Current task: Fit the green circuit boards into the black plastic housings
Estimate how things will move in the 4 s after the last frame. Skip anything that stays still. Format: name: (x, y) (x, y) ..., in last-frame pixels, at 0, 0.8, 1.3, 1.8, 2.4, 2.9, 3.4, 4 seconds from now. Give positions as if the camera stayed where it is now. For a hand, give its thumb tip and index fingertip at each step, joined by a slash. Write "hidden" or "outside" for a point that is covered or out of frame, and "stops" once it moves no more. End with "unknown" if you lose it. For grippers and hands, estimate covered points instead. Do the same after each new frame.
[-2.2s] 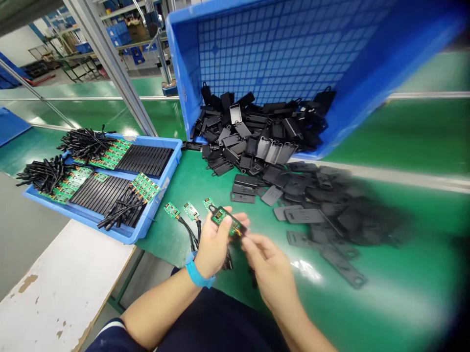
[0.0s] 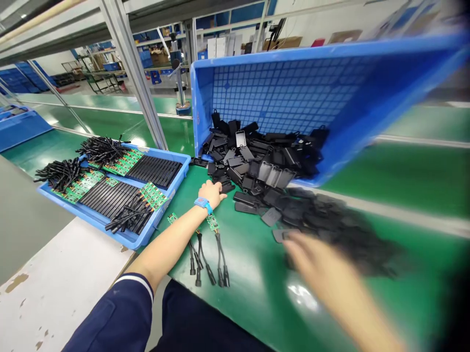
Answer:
green circuit board with black cables: (213, 224) (232, 230) (229, 233) (229, 234) (232, 239) (219, 225) (233, 227) hidden
black plastic housing with loop: (225, 188) (222, 232) (229, 233) (228, 234) (231, 238) (219, 225) (233, 228) (242, 231)
left hand: (225, 185)/(224, 182) (213, 219)/(223, 216) (213, 213)/(229, 218) (233, 228)/(229, 225) (234, 233)/(231, 229) (223, 220)/(224, 220) (227, 223)/(238, 233) (238, 234)/(247, 235)

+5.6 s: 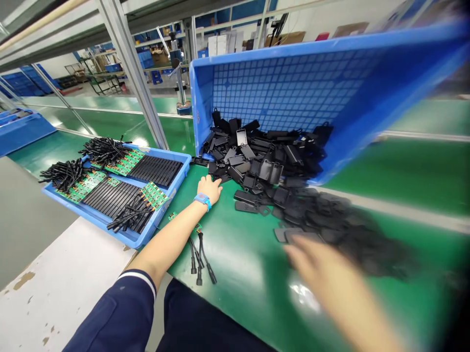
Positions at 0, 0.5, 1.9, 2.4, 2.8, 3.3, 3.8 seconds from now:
green circuit board with black cables: hidden (219, 230) (225, 232) (228, 233) (227, 233) (233, 237) (237, 242)
black plastic housing with loop: (221, 178) (200, 203) (225, 232) (229, 233) (226, 232) (232, 236) (233, 240)
left hand: (224, 183)/(222, 177) (198, 207)/(195, 196) (227, 227)/(226, 220) (227, 227)/(226, 219) (228, 227)/(226, 222) (234, 231)/(233, 224) (237, 239)/(236, 230)
right hand: (285, 249)/(284, 244) (231, 241)/(233, 247) (236, 248)/(240, 260) (241, 248)/(245, 263) (240, 250)/(238, 257) (245, 254)/(241, 258) (239, 254)/(237, 265)

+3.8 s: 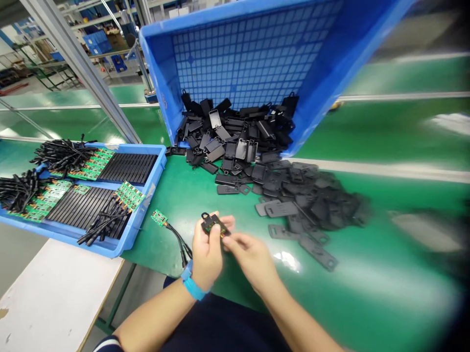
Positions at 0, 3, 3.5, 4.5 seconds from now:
green circuit board with black cables: (159, 218) hidden hidden (214, 222)
left hand: (219, 224)/(218, 215) (229, 179)/(227, 172) (201, 216)/(211, 206) (214, 216)/(217, 212)

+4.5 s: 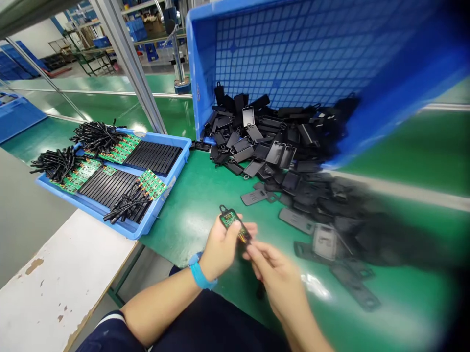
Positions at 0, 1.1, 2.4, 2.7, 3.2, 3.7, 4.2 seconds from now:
green circuit board with black cables: (234, 226) (219, 205) hidden hidden hidden hidden hidden
green circuit board with black cables: (108, 171) (108, 171) (108, 171) (108, 171) (107, 170) (208, 205) (244, 226)
black plastic housing with loop: (234, 225) (219, 205) (222, 219) hidden hidden hidden hidden
flat black plastic cover: (254, 197) (232, 211) (223, 220) hidden hidden hidden hidden
left hand: (238, 221)/(240, 217) (216, 208)/(224, 210) (224, 229)/(224, 207) (171, 187)/(169, 184) (107, 158)/(104, 157) (205, 205)/(209, 202) (253, 237)/(261, 228)
right hand: (248, 245)/(244, 245) (232, 218)/(236, 194) (230, 216)/(225, 212) unknown

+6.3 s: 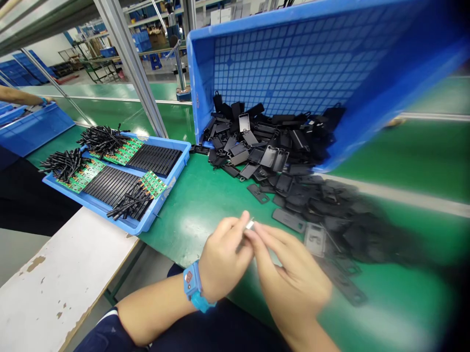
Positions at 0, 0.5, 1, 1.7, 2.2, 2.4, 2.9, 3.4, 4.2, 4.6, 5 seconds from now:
green circuit board with black cables: (249, 227) (250, 243) (246, 239) (251, 243) (248, 237) (248, 236) (245, 240) (259, 243) (312, 246) (270, 239) (261, 238)
black plastic housing with loop: hidden hidden hidden hidden hidden hidden hidden hidden (234, 183) (241, 226) (246, 230)
left hand: (249, 238)/(252, 210) (256, 247)/(261, 247) (253, 251)/(268, 243) (259, 254)/(266, 244) (254, 248)/(257, 223) (250, 249)/(250, 219) (250, 241)/(253, 240) (261, 232)/(266, 242) (232, 187)/(232, 182) (236, 223)/(233, 210) (238, 223)/(251, 218)
right hand: (256, 238)/(250, 230) (275, 231)/(268, 224) (259, 243)/(249, 237) (267, 241)/(259, 236) (258, 242)/(250, 234) (257, 238)/(249, 237) (309, 262)/(305, 263) (270, 282)/(258, 277) (318, 282)/(302, 289) (283, 271)/(273, 269) (275, 268)/(267, 271)

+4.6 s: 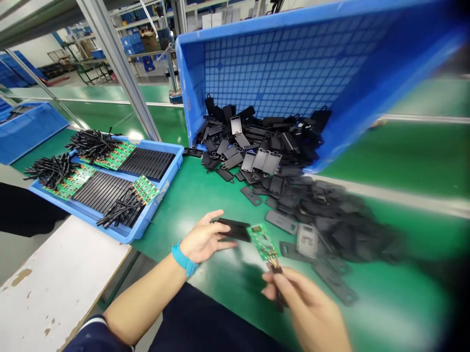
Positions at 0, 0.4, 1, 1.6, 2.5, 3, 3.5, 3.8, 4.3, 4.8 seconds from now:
green circuit board with black cables: (263, 242) (253, 242) (243, 241) (240, 242) (229, 241) (217, 225) (233, 232) (224, 226) hidden hidden
black plastic housing with loop: (234, 230) (238, 234) (242, 240) (240, 241) (228, 237) (217, 224) (233, 232) (224, 226) (236, 238) (238, 244)
flat black plastic cover: (281, 222) (281, 222) (281, 222) (281, 222) (281, 222) (277, 218) (256, 234) (240, 245) (237, 240) (239, 246)
left hand: (228, 227)/(226, 213) (230, 228)/(243, 222) (246, 239)/(244, 229) (244, 237)/(242, 232) (230, 238)/(231, 226) (212, 216)/(220, 222) (237, 235)/(235, 237) (239, 239)/(230, 233) (241, 250)/(242, 237) (242, 255)/(242, 237)
right hand: (275, 275)/(266, 273) (267, 273)/(260, 275) (254, 267)/(251, 277) (252, 264)/(248, 278) (232, 246)/(230, 261) (284, 225)/(286, 230) (249, 252)/(236, 244) (249, 245)/(250, 238) (243, 242)/(249, 239) (247, 248)/(252, 247)

